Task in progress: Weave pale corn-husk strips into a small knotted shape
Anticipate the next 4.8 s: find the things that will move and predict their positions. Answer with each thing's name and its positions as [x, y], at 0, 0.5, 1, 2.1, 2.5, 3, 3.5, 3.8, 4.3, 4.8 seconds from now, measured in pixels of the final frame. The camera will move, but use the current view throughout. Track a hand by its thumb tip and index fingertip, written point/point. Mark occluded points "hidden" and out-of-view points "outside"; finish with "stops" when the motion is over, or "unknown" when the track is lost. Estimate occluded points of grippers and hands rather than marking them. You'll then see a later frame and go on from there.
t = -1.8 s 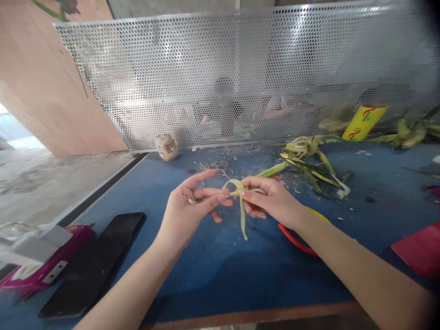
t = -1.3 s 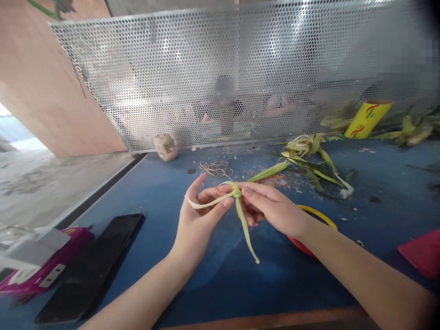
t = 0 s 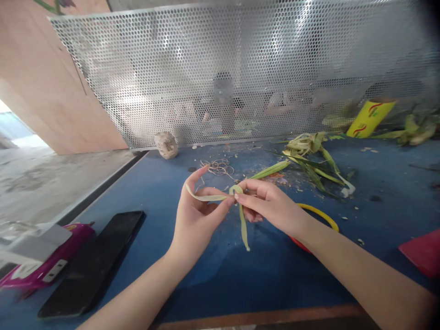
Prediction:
pale knotted corn-husk strips: [237, 195] [243, 192] [244, 191] [235, 201] [231, 204] [235, 208] [230, 203] [238, 211] [236, 213] [239, 218]
left hand: [236, 197]/[211, 169] [241, 202]/[216, 173] [250, 217]/[218, 173] [244, 208]/[217, 166] [240, 205]/[221, 177] [244, 212]/[226, 173] [226, 191]/[204, 164] [246, 208]/[208, 170] [241, 207]/[215, 173] [253, 215]/[235, 180]
right hand: [232, 198]/[236, 204] [239, 188]/[240, 194] [236, 196]/[242, 193] [237, 198]/[232, 185] [244, 200]/[232, 184] [244, 204]/[225, 182] [245, 182]/[241, 191] [236, 194]/[242, 205] [236, 197]/[242, 201] [237, 196]/[247, 202]

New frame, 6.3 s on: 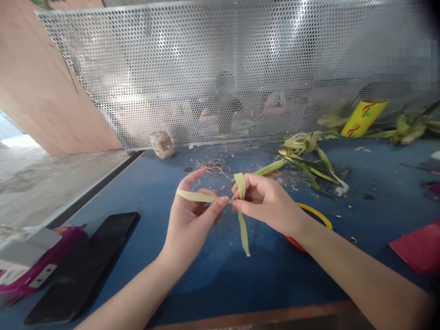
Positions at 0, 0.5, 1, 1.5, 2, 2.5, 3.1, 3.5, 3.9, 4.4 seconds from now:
pale knotted corn-husk strips: [236, 202] [230, 200] [235, 195] [232, 199] [235, 195] [234, 198] [236, 199] [233, 201] [231, 206] [232, 212]
left hand: [231, 198]/[208, 172] [224, 190]/[203, 170] [242, 216]/[219, 177] [225, 194]/[214, 174] [225, 193]/[217, 178] [226, 196]/[209, 170] [238, 208]/[217, 178] [238, 210]/[204, 168] [239, 210]/[220, 171] [245, 224]/[222, 174]
right hand: [232, 205]/[241, 201] [226, 205]/[230, 199] [229, 204]/[232, 194] [229, 206]/[232, 199] [230, 202]/[235, 199] [233, 203]/[239, 198] [235, 189]/[232, 195] [232, 197]/[233, 199] [230, 206]/[238, 208] [226, 207]/[229, 211]

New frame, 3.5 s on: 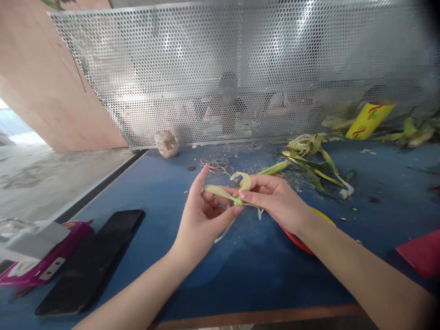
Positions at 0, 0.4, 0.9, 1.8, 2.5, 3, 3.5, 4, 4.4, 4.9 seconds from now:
pale knotted corn-husk strips: [239, 200] [237, 205] [238, 211] [238, 215] [239, 211] [236, 206] [234, 208] [237, 197] [240, 200] [239, 200]
left hand: [243, 209]/[209, 167] [245, 209]/[225, 171] [250, 223]/[227, 173] [249, 221]/[219, 164] [234, 199]/[218, 163] [234, 198]/[213, 163] [234, 198]/[211, 167] [240, 201]/[209, 171] [247, 214]/[223, 177] [251, 218]/[220, 176]
right hand: [238, 196]/[239, 198] [236, 205]/[243, 207] [232, 206]/[235, 210] [243, 211]/[267, 220] [247, 209]/[273, 220] [233, 200]/[235, 212] [234, 212]/[248, 213] [236, 195]/[234, 192] [234, 209]/[235, 206] [233, 203]/[234, 212]

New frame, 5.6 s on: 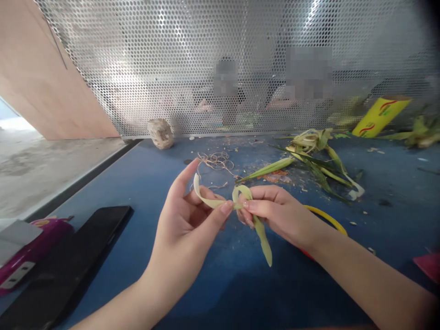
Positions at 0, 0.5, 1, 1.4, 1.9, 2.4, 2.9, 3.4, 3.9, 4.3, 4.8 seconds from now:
pale knotted corn-husk strips: [238, 204] [235, 191] [237, 193] [239, 186] [256, 184] [244, 205] [249, 221] [222, 192] [217, 193] [218, 194] [222, 195]
left hand: [232, 204]/[201, 162] [230, 197]/[203, 169] [240, 210]/[201, 162] [237, 207]/[204, 175] [201, 208]/[193, 184] [247, 211]/[254, 202] [257, 230]/[272, 252] [230, 196]/[238, 185] [228, 197]/[239, 191] [228, 199]/[236, 188] [234, 204]/[242, 204]
right hand: [239, 205]/[250, 227] [240, 196]/[226, 210] [241, 202]/[245, 219] [245, 196]/[238, 205] [266, 182]/[244, 187] [259, 204]/[241, 217] [259, 210]/[238, 203] [235, 243]/[249, 239] [228, 251]/[222, 242] [231, 246]/[231, 205] [253, 191]/[251, 197]

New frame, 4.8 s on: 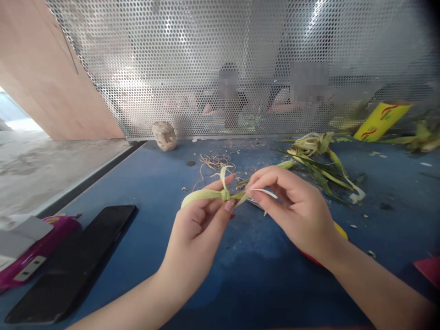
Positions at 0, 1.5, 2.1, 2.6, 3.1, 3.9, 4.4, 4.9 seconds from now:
pale knotted corn-husk strips: [225, 195] [228, 196] [233, 199] [234, 203] [234, 206] [238, 218] [236, 216] [248, 227]
left hand: [237, 203]/[244, 204] [238, 201]/[238, 215] [242, 208]/[248, 217] [238, 205]/[248, 227] [233, 201]/[247, 230] [244, 214]/[259, 258] [257, 228]/[256, 255] [245, 220]/[259, 267]
right hand: [254, 191]/[253, 197] [247, 212]/[241, 220] [242, 199]/[242, 202] [237, 206]/[242, 186] [252, 196]/[242, 199] [246, 209]/[244, 215] [241, 214]/[243, 215] [246, 205]/[247, 210]

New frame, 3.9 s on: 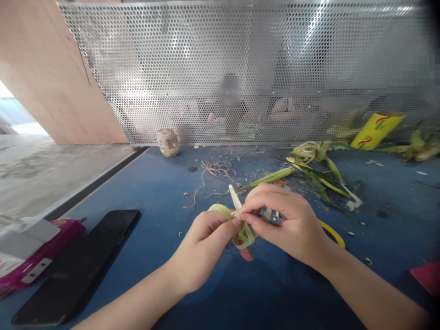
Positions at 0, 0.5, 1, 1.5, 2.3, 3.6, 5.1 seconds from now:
pale knotted corn-husk strips: [239, 223] [237, 220] [248, 231] [252, 239] [253, 253] [250, 245] [244, 236]
left hand: [245, 218]/[258, 260] [257, 231]/[256, 258] [245, 224]/[259, 269] [248, 247]/[260, 279] [255, 251]/[260, 297] [241, 229]/[237, 259] [245, 216]/[240, 239]
right hand: [246, 214]/[244, 220] [242, 218]/[244, 220] [247, 210]/[247, 215] [239, 227]/[237, 225] [250, 231]/[237, 271] [244, 237]/[235, 230] [250, 224]/[217, 208]

